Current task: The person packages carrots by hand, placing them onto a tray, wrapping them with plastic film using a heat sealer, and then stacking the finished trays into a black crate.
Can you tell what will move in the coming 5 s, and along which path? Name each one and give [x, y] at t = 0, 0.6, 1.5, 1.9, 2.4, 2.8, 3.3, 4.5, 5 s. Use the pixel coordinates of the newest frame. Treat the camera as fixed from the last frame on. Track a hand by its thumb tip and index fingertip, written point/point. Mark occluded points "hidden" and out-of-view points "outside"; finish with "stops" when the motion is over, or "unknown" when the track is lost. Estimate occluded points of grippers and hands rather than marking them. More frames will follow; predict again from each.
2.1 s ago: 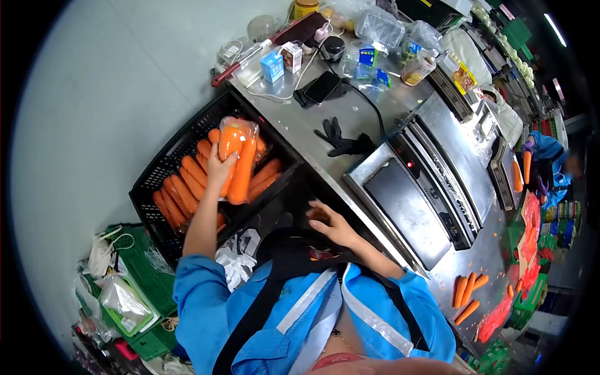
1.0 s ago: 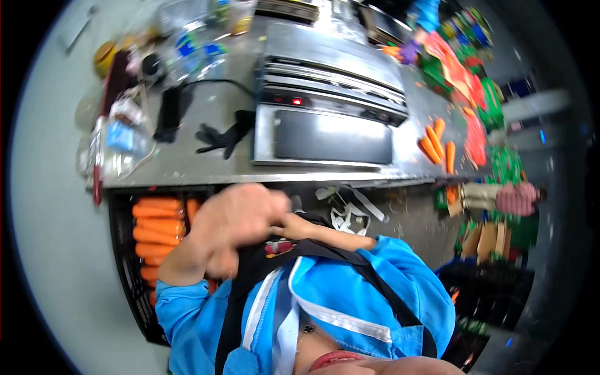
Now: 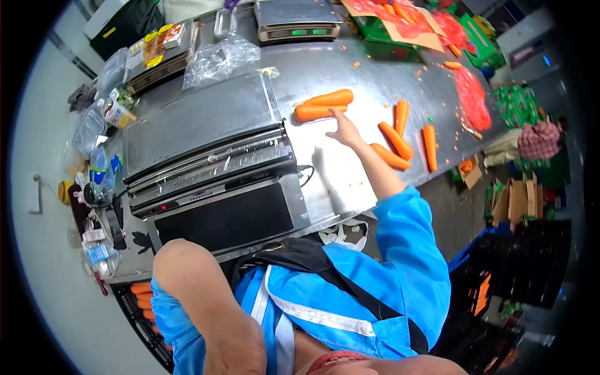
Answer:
clear tray of two carrots: [323, 106] [322, 108] [199, 129] [205, 125] [205, 125] [208, 135] [211, 146] [252, 253] [241, 289]

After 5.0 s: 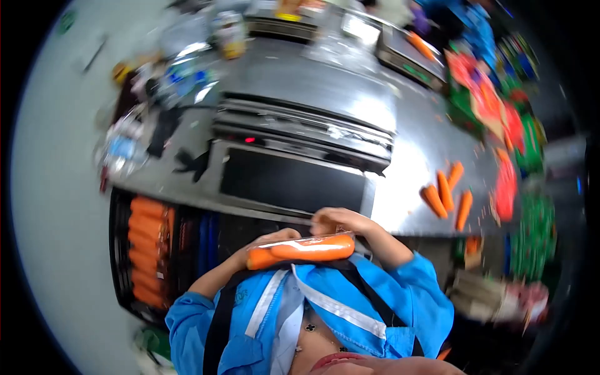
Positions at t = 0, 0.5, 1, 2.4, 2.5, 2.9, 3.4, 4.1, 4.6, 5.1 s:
clear tray of two carrots: [300, 250] [171, 247] [179, 297] hidden hidden hidden hidden hidden hidden hidden
clear tray of two carrots: hidden hidden hidden hidden hidden hidden [439, 56] [439, 56] [439, 56] [414, 105]
thick loose carrot: [434, 202] [434, 202] [434, 202] [437, 200] [437, 195] [449, 153] [432, 93] stops
loose carrot: [444, 191] [444, 191] [444, 191] [444, 191] [443, 187] [450, 156] [450, 105] stops
loose carrot: [455, 175] [455, 175] [455, 175] [455, 175] [455, 175] [465, 156] [464, 127] stops
loose carrot: [464, 210] [464, 210] [464, 210] [464, 210] [464, 210] [464, 210] [464, 210] [448, 132] [445, 114] [445, 114]
left hand: [293, 256]/[301, 244] [156, 258]/[145, 243] [174, 295]/[168, 289] [348, 202]/[352, 199] [347, 200]/[351, 197] [335, 197]/[342, 194] [323, 199]/[329, 197] [332, 198]/[338, 195] [340, 196]/[346, 192] [341, 196]/[345, 193]
right hand: [319, 238]/[307, 230] [198, 274]/[183, 249] [183, 276]/[180, 267] [436, 214]/[457, 197] [438, 207]/[457, 193] [449, 163]/[464, 159] [469, 182]/[481, 183] [453, 128]/[451, 137] [439, 131]/[439, 129] [415, 115]/[416, 90]

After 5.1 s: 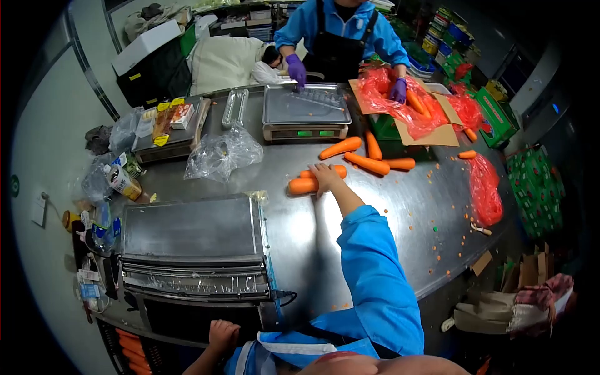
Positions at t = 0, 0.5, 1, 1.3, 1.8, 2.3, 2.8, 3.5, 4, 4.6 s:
clear tray of two carrots: [316, 180] [320, 224] [200, 242] [183, 245] [189, 243] [189, 243] [182, 271] [208, 318] [207, 318] [223, 348]
left hand: [237, 330]/[238, 328] [236, 331]/[237, 329] [233, 337]/[234, 334] [182, 328]/[184, 326] [145, 277]/[150, 274] [152, 220]/[156, 218] [142, 264]/[149, 259] [169, 314]/[172, 318] [169, 313]/[172, 318] [175, 346]/[178, 353]
right hand: [318, 194]/[310, 163] [317, 237]/[319, 208] [204, 268]/[184, 227] [185, 274]/[165, 236] [245, 282]/[238, 275] [217, 215]/[220, 212] [219, 267]/[223, 274] [243, 324]/[242, 329] [243, 324]/[243, 330] [267, 347]/[266, 353]

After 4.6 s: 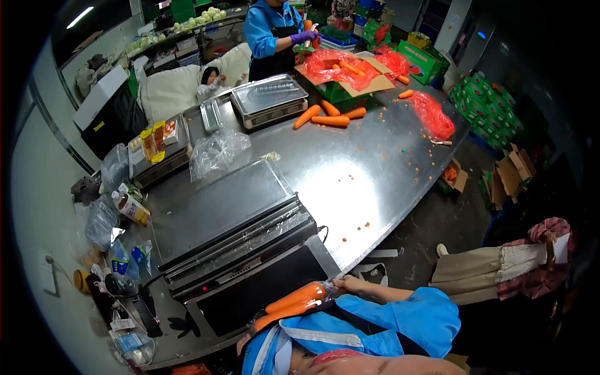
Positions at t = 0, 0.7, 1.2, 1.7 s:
clear tray of two carrots: [291, 307] [308, 328] [218, 367] [183, 373]
left hand: [247, 330]/[253, 337] [297, 337]/[303, 326] outside/[213, 373] outside
right hand: [328, 278]/[330, 287] [318, 315]/[308, 311] outside/[221, 365] outside/[220, 366]

